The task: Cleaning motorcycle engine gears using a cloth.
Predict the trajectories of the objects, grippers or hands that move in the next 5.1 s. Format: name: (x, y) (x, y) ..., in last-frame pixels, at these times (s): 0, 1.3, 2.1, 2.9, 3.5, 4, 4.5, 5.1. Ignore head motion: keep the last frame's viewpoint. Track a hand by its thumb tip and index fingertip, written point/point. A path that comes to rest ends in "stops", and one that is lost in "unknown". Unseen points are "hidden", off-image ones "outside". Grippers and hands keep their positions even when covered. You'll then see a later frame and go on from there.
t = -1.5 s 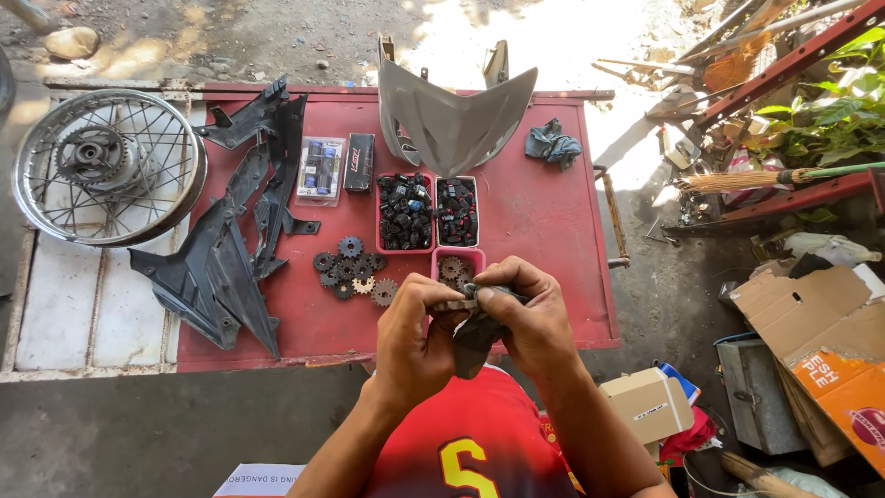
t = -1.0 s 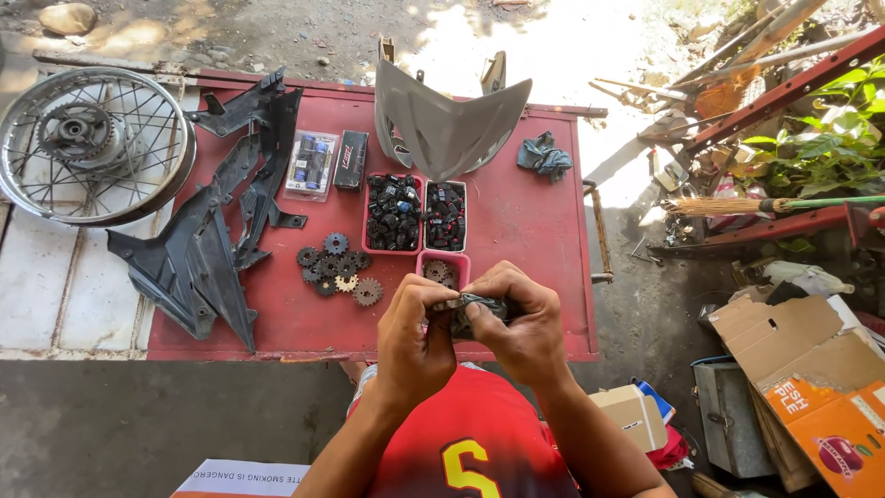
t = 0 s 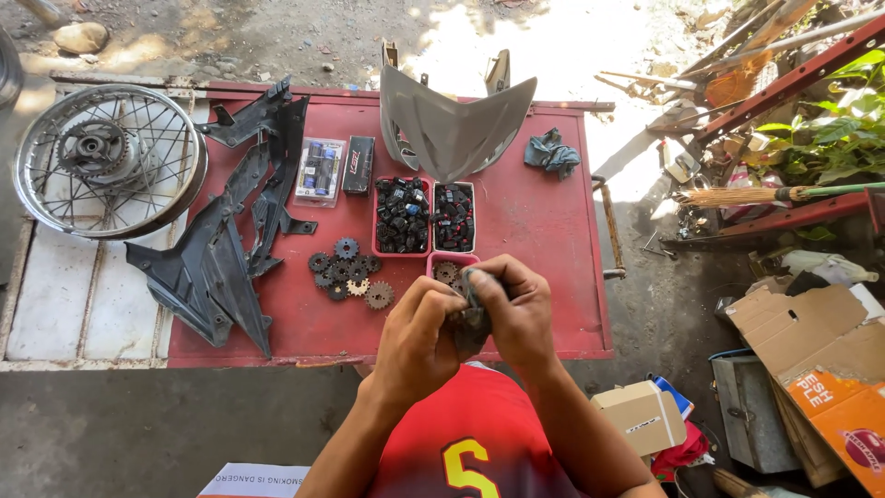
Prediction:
brown metal sprocket gear: (454, 307) (454, 304) (446, 293) (452, 298) (461, 302) (461, 303) (464, 303) (471, 304)
dirty grey-blue cloth: (472, 315) (477, 314) (469, 302) (489, 313) (483, 330) (495, 328) stops
left hand: (471, 311)/(467, 303) (456, 319)/(463, 291) (454, 308)/(452, 284) (469, 293)/(475, 269) (472, 291)/(474, 293) (463, 291)/(469, 293) (464, 289)/(477, 291) (467, 294)/(481, 302)
right hand: (475, 278)/(464, 277) (479, 302)/(471, 291) (464, 290)/(454, 278) (477, 296)/(469, 268) (489, 297)/(476, 295) (509, 278)/(491, 281) (480, 301)/(475, 294) (489, 306)/(481, 298)

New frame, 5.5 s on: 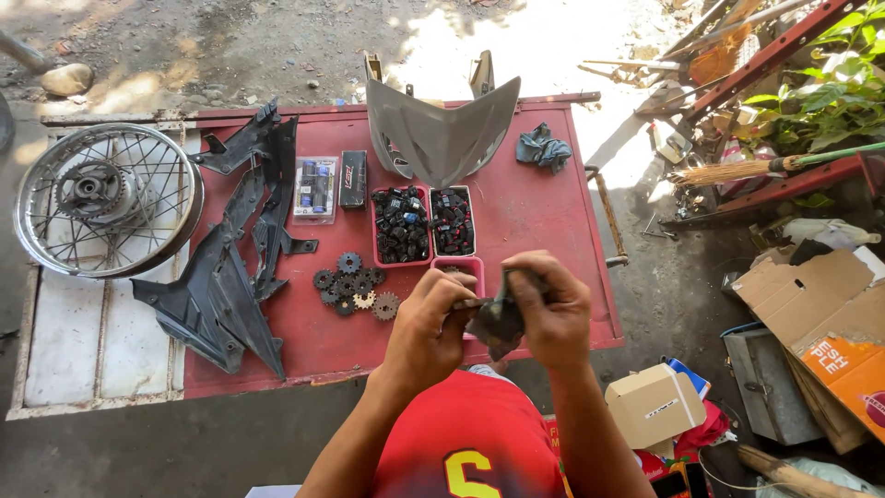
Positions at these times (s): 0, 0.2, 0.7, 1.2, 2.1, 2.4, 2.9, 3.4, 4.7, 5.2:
brown metal sprocket gear: (467, 304) (454, 291) (444, 298) (452, 299) (440, 294) (432, 298) (436, 294) (438, 307) (437, 310) (436, 315)
dirty grey-blue cloth: (502, 318) (520, 299) (489, 302) (473, 316) (471, 301) (468, 307) (461, 295) (460, 298) (455, 308) (467, 309)
left hand: (473, 298)/(478, 299) (469, 293)/(463, 287) (463, 292)/(465, 286) (473, 303)/(473, 297) (449, 301)/(448, 292) (455, 302)/(450, 297) (442, 292)/(447, 290) (456, 317)/(459, 308) (458, 307)/(464, 305) (461, 321)/(458, 298)
right hand: (511, 275)/(501, 269) (547, 256)/(528, 251) (463, 295)/(464, 279) (477, 300)/(477, 311) (460, 289)/(461, 286) (456, 296)/(478, 315) (454, 287)/(438, 266) (461, 292)/(472, 314) (453, 301)/(457, 305) (461, 311)/(455, 285)

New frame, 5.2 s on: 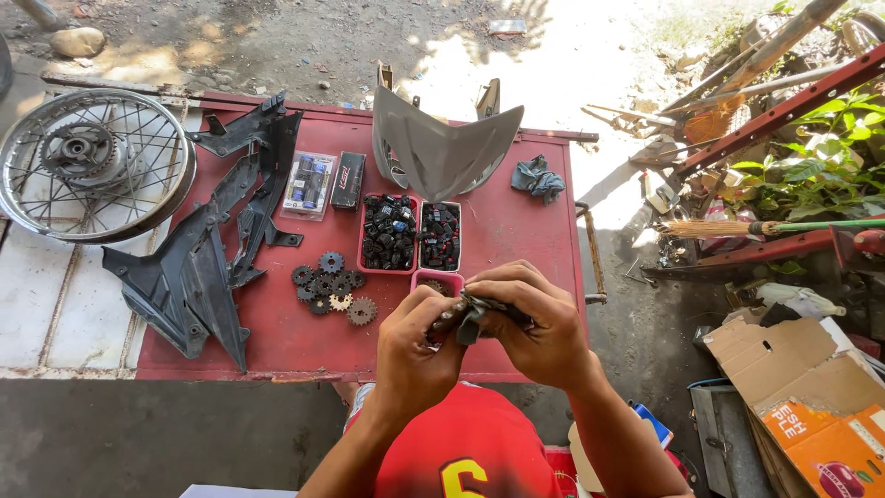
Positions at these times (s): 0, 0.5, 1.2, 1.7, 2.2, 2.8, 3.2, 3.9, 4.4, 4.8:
brown metal sprocket gear: (447, 320) (452, 317) (456, 316) (451, 323) (450, 330) (459, 325) (455, 308) (453, 317) (466, 324) (476, 327)
dirty grey-blue cloth: (480, 315) (494, 322) (488, 329) (484, 310) (489, 326) (492, 315) (505, 329) (485, 319) (500, 329) (507, 333)
left hand: (471, 328)/(471, 305) (465, 327)/(472, 306) (467, 312)/(476, 338) (466, 323)/(466, 304) (468, 332)/(472, 311) (481, 323)/(486, 307) (469, 307)/(471, 309) (466, 322)/(466, 302) (483, 326)/(483, 324) (485, 332)/(492, 304)
right hand: (473, 318)/(470, 291) (493, 319)/(478, 292) (483, 326)/(487, 313) (491, 304)/(478, 291) (490, 319)/(483, 301) (497, 303)/(493, 300) (511, 301)/(515, 275) (483, 309)/(470, 283) (490, 311)/(494, 301) (508, 317)/(494, 306)

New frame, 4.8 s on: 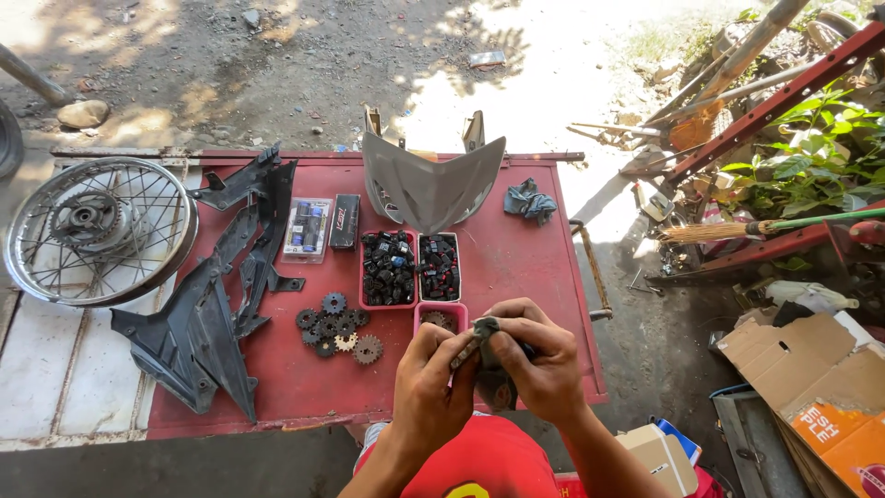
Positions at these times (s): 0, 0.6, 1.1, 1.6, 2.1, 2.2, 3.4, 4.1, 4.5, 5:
brown metal sprocket gear: (463, 353) (439, 351) (448, 360) (438, 357) (398, 346) (398, 336) hidden hidden (366, 329) (364, 288)
dirty grey-blue cloth: (494, 357) (463, 381) (472, 365) (472, 379) (445, 365) (445, 368) (417, 354) (384, 347) (374, 336) (381, 300)
left hand: (473, 358)/(477, 329) (449, 360)/(453, 342) (468, 361)/(473, 363) (459, 362)/(459, 362) (405, 339)/(402, 346) (398, 334)/(400, 328) (406, 331)/(406, 326) (377, 346)/(367, 350) (362, 332)/(361, 335) (356, 289)/(368, 275)
right hand: (493, 340)/(479, 331) (465, 338)/(449, 332) (469, 341)/(474, 330) (466, 335)/(449, 318) (486, 315)/(464, 327) (454, 309)/(446, 322) (412, 335)/(410, 335) (381, 339)/(386, 335) (375, 323)/(378, 320) (372, 293)/(376, 281)

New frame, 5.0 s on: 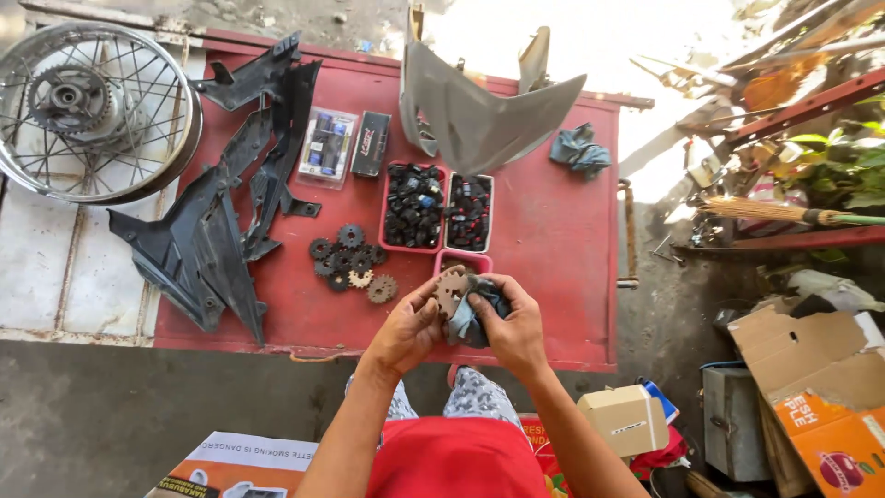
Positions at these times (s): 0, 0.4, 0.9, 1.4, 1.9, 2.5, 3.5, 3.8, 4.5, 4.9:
brown metal sprocket gear: (452, 290) (542, 379) (601, 393) (631, 446) (720, 433) (693, 403) (681, 442) (733, 437) (713, 477) (659, 481)
dirty grey-blue cloth: (474, 311) (588, 427) (676, 482) outside outside outside outside outside outside outside
left hand: (445, 297)/(455, 265) (540, 415)/(542, 336) (597, 422)/(611, 346) (624, 489)/(644, 381) (714, 484)/(710, 383) (690, 437)/(695, 371) (697, 480)/(707, 426) (745, 481)/(718, 388) outside/(711, 418) outside/(667, 421)
right hand: (463, 298)/(468, 279) (599, 422)/(595, 395) (697, 452)/(713, 439) (693, 475)/(709, 465) (743, 492)/(766, 484) outside/(774, 491) outside/(781, 494) outside outside outside

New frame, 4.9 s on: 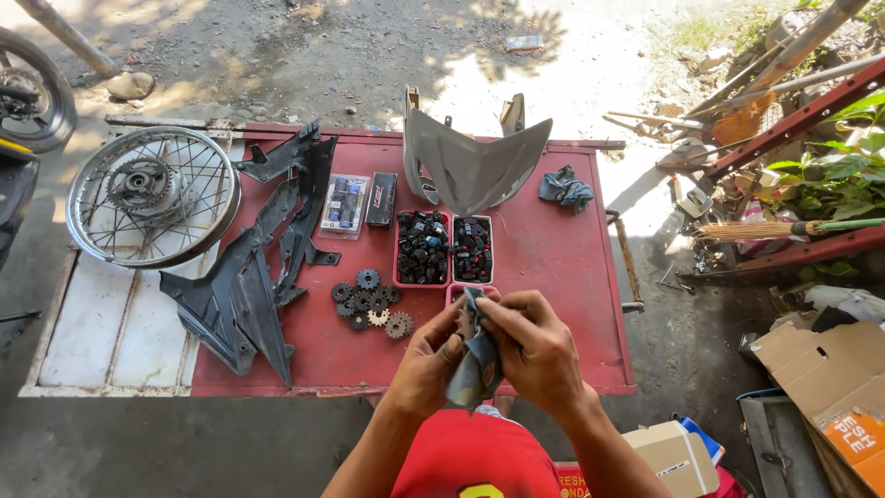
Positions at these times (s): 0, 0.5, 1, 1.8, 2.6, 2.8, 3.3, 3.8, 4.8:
brown metal sprocket gear: (465, 321) (453, 307) (480, 308) (447, 302) (424, 314) (448, 313) (442, 301) (403, 289) (483, 316)
dirty grey-blue cloth: (476, 357) (453, 347) (519, 310) (480, 347) (479, 329) (498, 317) (494, 300) (459, 301) (535, 305)
left hand: (461, 343)/(477, 295) (433, 325)/(460, 279) (476, 323)/(477, 272) (464, 322)/(457, 268) (476, 329)/(463, 287) (487, 312)/(484, 279) (476, 291)/(480, 277) (438, 286)/(444, 270) (513, 308)/(515, 301)
right hand: (489, 322)/(480, 299) (471, 333)/(462, 306) (531, 312)/(531, 294) (491, 323)/(484, 307) (494, 293)/(497, 287) (524, 284)/(524, 279) (547, 268)/(557, 249) (495, 300)/(499, 300) (575, 283)/(573, 263)

